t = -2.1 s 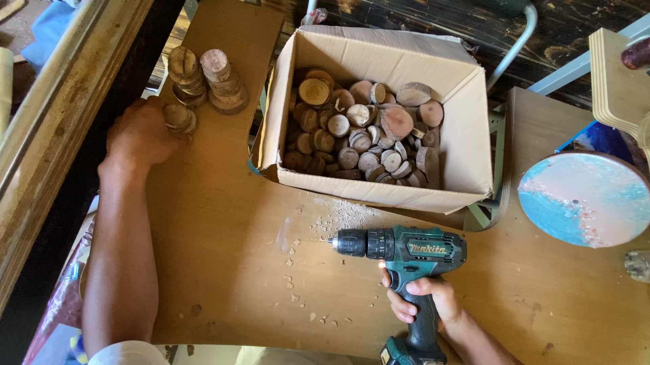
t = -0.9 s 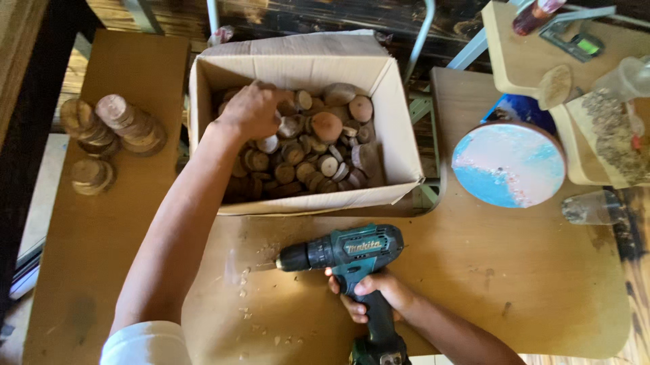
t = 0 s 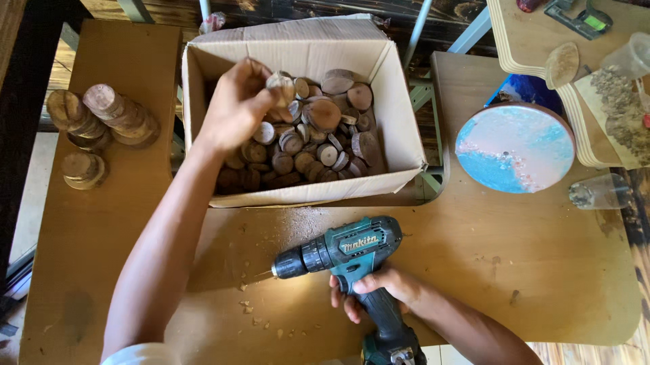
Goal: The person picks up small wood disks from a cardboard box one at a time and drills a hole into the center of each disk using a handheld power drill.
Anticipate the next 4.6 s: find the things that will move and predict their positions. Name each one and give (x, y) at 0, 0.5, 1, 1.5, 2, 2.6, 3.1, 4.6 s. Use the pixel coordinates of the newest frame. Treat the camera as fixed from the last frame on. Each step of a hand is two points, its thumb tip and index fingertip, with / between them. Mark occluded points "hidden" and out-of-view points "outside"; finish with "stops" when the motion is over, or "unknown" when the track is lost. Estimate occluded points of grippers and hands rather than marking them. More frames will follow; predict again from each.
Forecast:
teal Makita cordless drill: (357, 264) (390, 259) (412, 251) stops
small wood disk: (279, 89) (270, 172) (300, 203) (297, 205) (296, 207) (297, 206) (296, 206) (290, 217)
left hand: (279, 92)/(272, 87) (273, 175)/(255, 169) (303, 213)/(296, 203) (300, 227)/(291, 208) (302, 232)/(300, 192) (301, 232)/(306, 195) (301, 235)/(307, 198) (297, 242)/(304, 203)
right hand: (357, 287)/(333, 286) (385, 293)/(357, 274) (405, 290)/(377, 256) (400, 286)/(371, 255) (402, 286)/(373, 262) (403, 288)/(376, 263) (402, 286)/(375, 263) (405, 280)/(383, 269)

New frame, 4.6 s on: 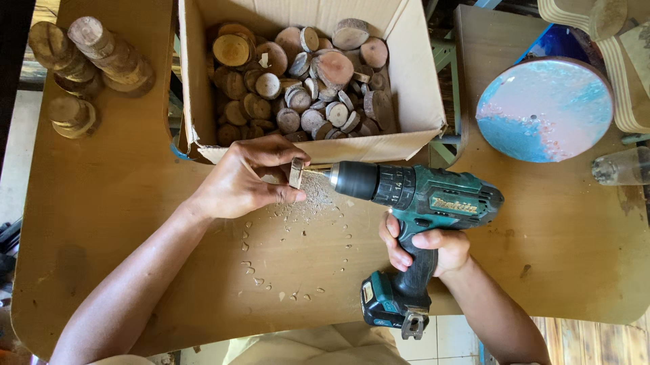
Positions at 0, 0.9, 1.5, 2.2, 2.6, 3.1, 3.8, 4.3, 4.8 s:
teal Makita cordless drill: (421, 213) (420, 213) (420, 212) (418, 212) (418, 212) (416, 212) (419, 198) (416, 194) (415, 194)
right hand: (418, 245)/(393, 234) (420, 244)/(396, 234) (417, 243)/(394, 233) (417, 243)/(393, 233) (416, 244)/(393, 234) (415, 243)/(392, 233) (428, 227)/(401, 220) (425, 223)/(400, 216) (422, 222)/(397, 216)

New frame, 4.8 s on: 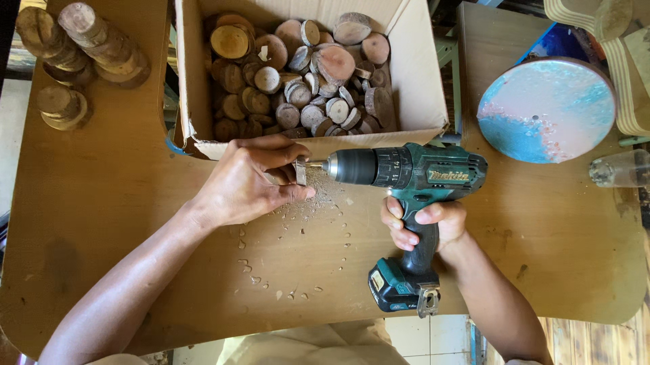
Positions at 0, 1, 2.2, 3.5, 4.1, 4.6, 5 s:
teal Makita cordless drill: (416, 193) (408, 184) (404, 179) (411, 191) (414, 194) stops
small wood disk: (301, 170) (289, 152) (290, 154) (302, 163) (302, 161) (300, 161) (307, 163)
left hand: (303, 191)/(308, 157) (291, 156)/(302, 146) (298, 175)/(291, 136) (308, 190)/(306, 147) (305, 189)/(308, 147) (304, 186)/(305, 146) (311, 189)/(312, 148)
right hand: (424, 221)/(398, 214) (409, 215)/(374, 195) (409, 192)/(385, 192) (411, 206)/(387, 203) (412, 214)/(388, 208) stops

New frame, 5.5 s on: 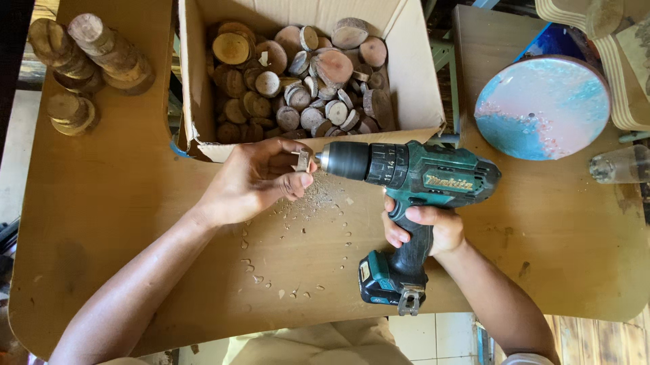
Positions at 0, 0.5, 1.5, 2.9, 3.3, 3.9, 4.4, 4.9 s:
teal Makita cordless drill: (414, 193) (413, 193) (414, 195) (428, 183) (406, 194) (378, 209) stops
small wood disk: (303, 162) (302, 159) (304, 168) (259, 125) (253, 121) (46, 105) (55, 93) (56, 98)
left hand: (311, 186)/(313, 158) (309, 183)/(308, 144) (309, 185)/(311, 169) (244, 130)/(263, 96) (238, 124)/(253, 102) (75, 121)/(32, 78) (78, 106)/(34, 68) (86, 110)/(20, 76)
right hand: (413, 214)/(389, 207) (410, 216)/(387, 207) (411, 217)/(386, 209) (433, 205)/(398, 195) (411, 215)/(379, 215) (384, 230)/(361, 237) stops

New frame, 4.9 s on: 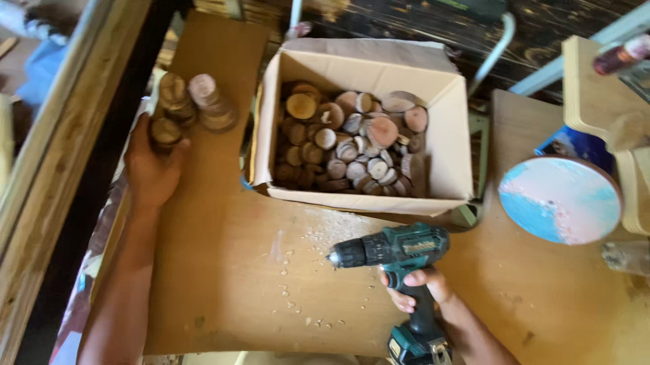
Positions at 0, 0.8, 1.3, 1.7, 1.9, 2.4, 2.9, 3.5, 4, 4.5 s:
teal Makita cordless drill: (404, 264) (400, 265) (401, 264) (400, 263) (404, 264) (426, 258) (445, 265) (446, 269) (447, 271) (448, 276)
small wood disk: hidden hidden hidden (384, 123) (376, 169) (335, 196) (349, 216) (352, 223) (354, 224) (349, 221)
left hand: (185, 143)/(146, 113) (345, 136)/(362, 101) (348, 134)/(366, 112) (373, 132)/(395, 108) (364, 180)/(389, 148) (320, 206)/(343, 179) (346, 234)/(358, 207) (344, 225)/(361, 207) (348, 227)/(363, 207) (347, 236)/(357, 209)
right hand: (409, 282)/(386, 284) (407, 284)/(381, 284) (407, 282)/(382, 285) (406, 281)/(379, 282) (408, 282)/(381, 281) (427, 278)/(401, 268) (442, 287)/(419, 262) (440, 292)/(419, 274) (441, 294)/(420, 276) (443, 298)/(414, 274)

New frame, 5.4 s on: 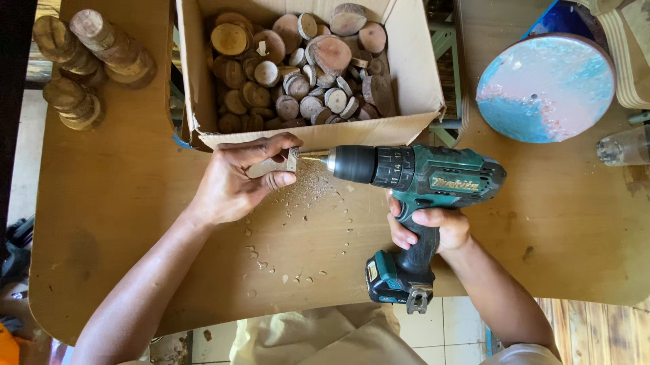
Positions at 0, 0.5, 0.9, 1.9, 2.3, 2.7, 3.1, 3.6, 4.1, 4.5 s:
small wood disk: (292, 159) (293, 160) (294, 160) (295, 162) (295, 163) (295, 163) (296, 163) (296, 164) (301, 167) (309, 169)
left hand: (292, 180)/(298, 145) (295, 177)/(299, 145) (295, 179)/(301, 146) (298, 178)/(304, 144) (298, 180)/(304, 144) (299, 179)/(304, 146) (298, 180)/(303, 145) (300, 181)/(303, 146) (303, 184)/(309, 155) (313, 187)/(317, 152)

